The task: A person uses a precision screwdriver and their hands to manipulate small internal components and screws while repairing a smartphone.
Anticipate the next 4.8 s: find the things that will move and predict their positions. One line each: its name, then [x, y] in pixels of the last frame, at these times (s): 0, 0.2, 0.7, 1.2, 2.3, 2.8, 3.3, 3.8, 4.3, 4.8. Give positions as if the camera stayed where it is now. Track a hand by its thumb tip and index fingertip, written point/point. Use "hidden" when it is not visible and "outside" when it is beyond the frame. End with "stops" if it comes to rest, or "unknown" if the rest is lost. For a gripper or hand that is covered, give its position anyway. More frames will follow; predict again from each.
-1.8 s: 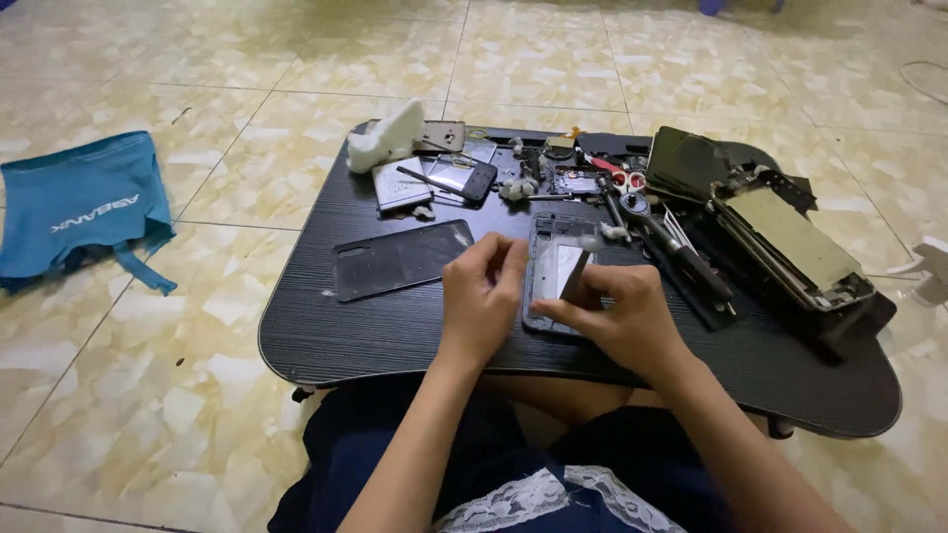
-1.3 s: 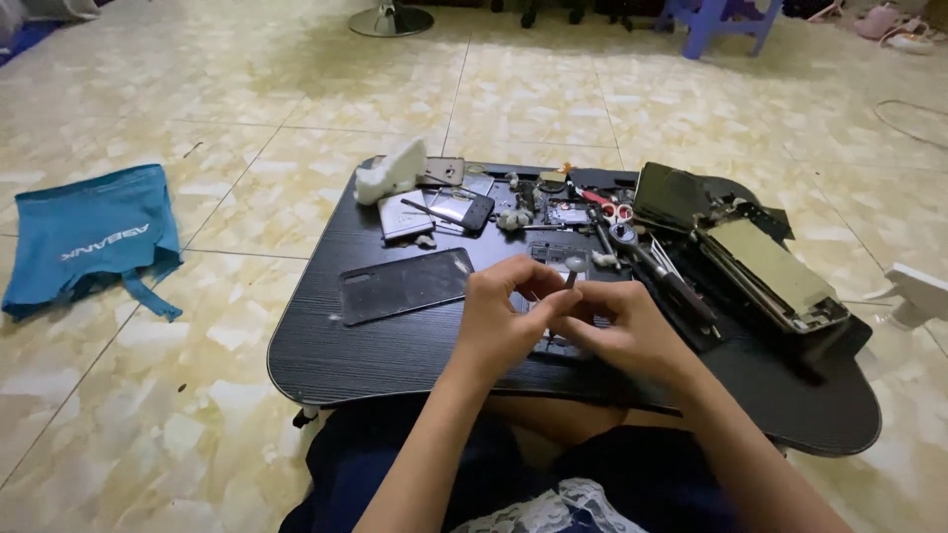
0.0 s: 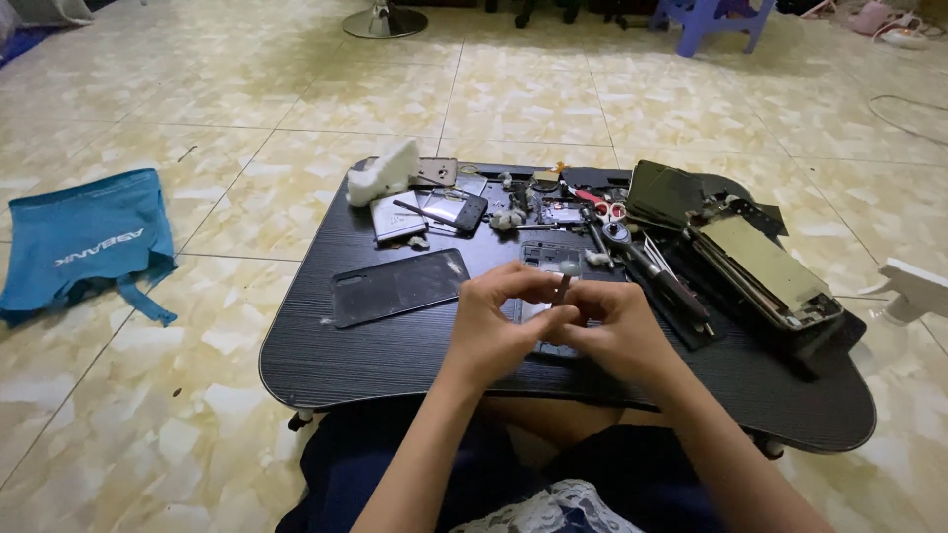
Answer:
grey precision screwdriver: [560, 293] [564, 293] [567, 296] [565, 296] [563, 296] [552, 287] [567, 298] [563, 296] [554, 310] [596, 304]
left hand: [575, 311]/[568, 283] [568, 305]/[566, 280] [575, 304]/[573, 285] [578, 298]/[569, 279] [568, 300]/[572, 284] [566, 290]/[561, 281] [576, 303]/[565, 288] [566, 301]/[564, 291] [540, 367]/[551, 312] [576, 357]/[560, 297]
right hand: [546, 327]/[552, 329] [541, 331]/[547, 332] [548, 329]/[555, 334] [541, 329]/[559, 339] [536, 329]/[548, 332] [540, 331]/[527, 314] [546, 327]/[556, 336] [543, 327]/[551, 337] [536, 331]/[536, 331] [574, 320]/[580, 324]

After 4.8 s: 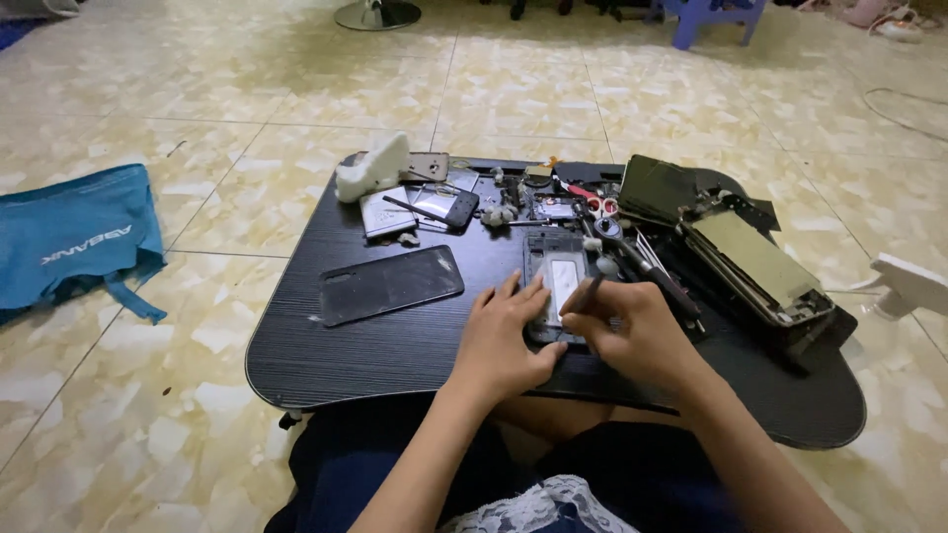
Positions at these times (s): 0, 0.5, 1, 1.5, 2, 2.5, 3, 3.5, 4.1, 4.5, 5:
grey precision screwdriver: [585, 299] [576, 302] [594, 297] [588, 297] [577, 291] [606, 305] [602, 303] [581, 291] stops
right hand: [564, 315]/[569, 320] [554, 319]/[564, 325] [572, 308]/[576, 304] [574, 312]/[575, 317] [557, 294]/[570, 312] [570, 329]/[569, 323] [562, 319]/[561, 308] [561, 310]/[560, 320] [565, 308]/[566, 322] [563, 314]/[563, 323] [561, 315]/[566, 320]

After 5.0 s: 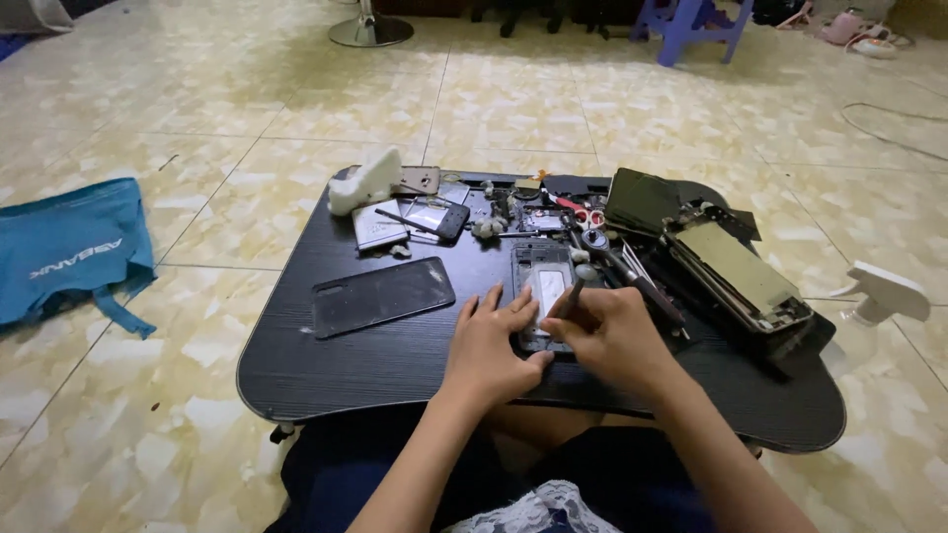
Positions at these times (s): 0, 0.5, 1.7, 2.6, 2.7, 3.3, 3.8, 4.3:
grey precision screwdriver: [566, 305] [569, 302] [570, 302] [570, 309] [579, 300] [663, 305] [642, 316] [633, 314]
left hand: [548, 359]/[536, 302] [547, 360]/[537, 303] [548, 359]/[535, 304] [547, 360]/[535, 303] [547, 361]/[535, 303] [538, 355]/[528, 290] [509, 316]/[507, 285] [533, 303]/[510, 286]
right hand: [550, 324]/[555, 329] [539, 311]/[556, 326] [546, 311]/[558, 327] [550, 326]/[557, 329] [553, 317]/[566, 328] [624, 291]/[613, 287] [615, 293]/[598, 285] [608, 289]/[594, 286]

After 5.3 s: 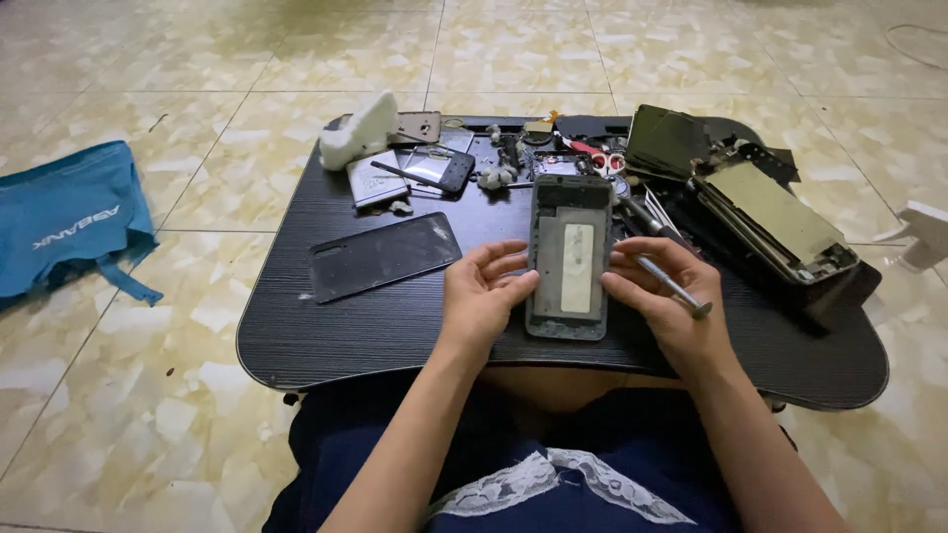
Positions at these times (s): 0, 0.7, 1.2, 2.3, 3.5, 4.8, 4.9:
grey precision screwdriver: [668, 284] [693, 244] [623, 201] [676, 214] [655, 263] stops
right hand: [600, 280]/[616, 242] [632, 225]/[644, 207] [604, 186]/[620, 169] [641, 176]/[628, 197] [597, 253]/[605, 222] [600, 253]/[606, 227] [599, 254]/[605, 230]

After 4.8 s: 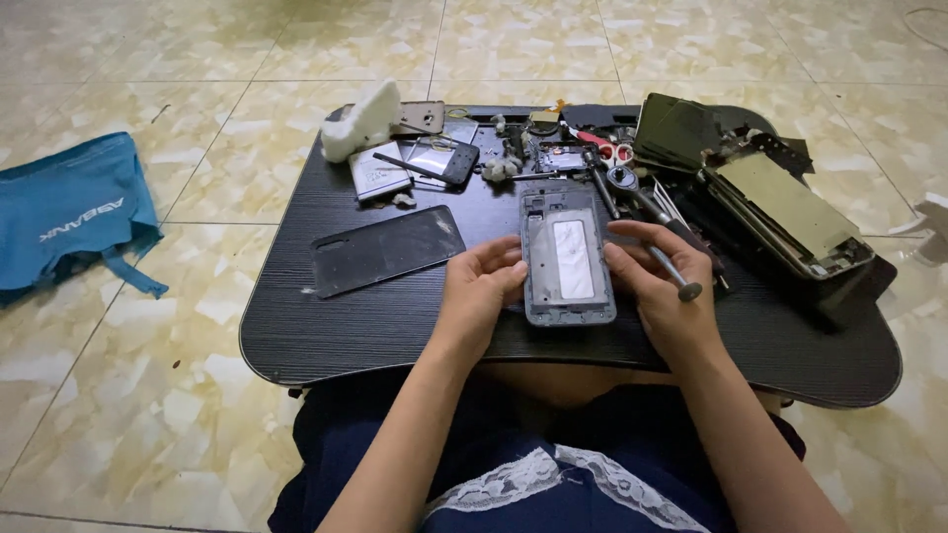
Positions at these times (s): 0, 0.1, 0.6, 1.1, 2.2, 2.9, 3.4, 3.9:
grey precision screwdriver: [667, 266] [665, 265] [662, 268] [649, 273] [654, 275] [686, 252] [643, 246] [624, 253]
left hand: [529, 263]/[523, 236] [528, 263]/[519, 237] [527, 264]/[518, 236] [466, 258]/[467, 236] [438, 254]/[435, 244] [502, 239]/[481, 228] [523, 246]/[519, 240] [527, 249]/[525, 242]
right hand: [606, 248]/[612, 222] [605, 249]/[611, 224] [605, 253]/[611, 228] [598, 255]/[608, 238] [604, 249]/[612, 242] [666, 229]/[646, 205] [608, 229]/[589, 247] [581, 241]/[565, 256]

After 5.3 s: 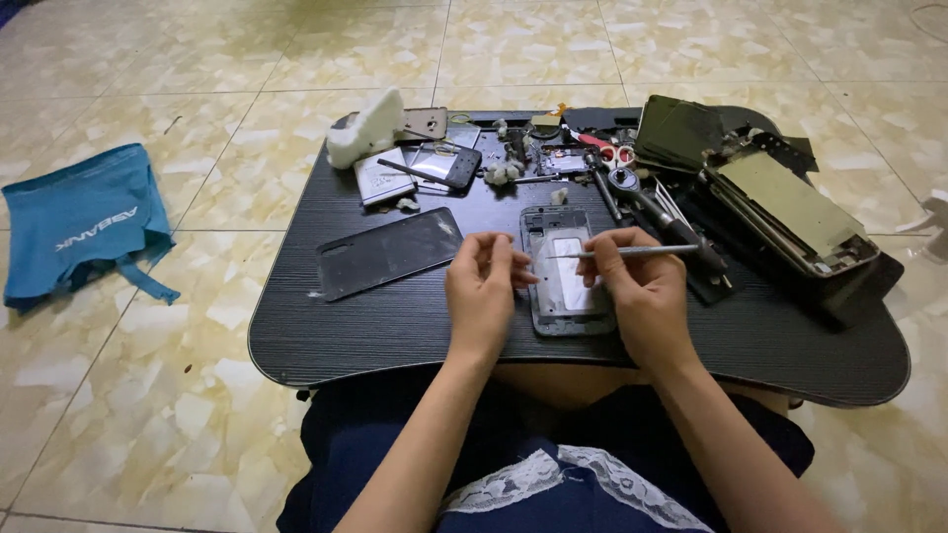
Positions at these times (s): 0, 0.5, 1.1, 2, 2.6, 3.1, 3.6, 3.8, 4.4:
grey precision screwdriver: [630, 252] [592, 226] [585, 229] [561, 225] [570, 228] [572, 229] [561, 247] [558, 235] [561, 224]
left hand: [500, 240]/[514, 241] [489, 237]/[506, 240] [489, 237]/[505, 241] [533, 262]/[531, 248] [541, 278]/[526, 249] [540, 279]/[526, 250] [541, 278]/[526, 250] [540, 278]/[526, 251] [578, 235]/[550, 214]
right hand: [598, 237]/[583, 251] [564, 219]/[560, 246] [551, 227]/[558, 251] [536, 238]/[545, 253] [544, 253]/[545, 257] [545, 248]/[549, 256] [539, 261]/[547, 272] [536, 256]/[543, 263] [535, 253]/[548, 260]

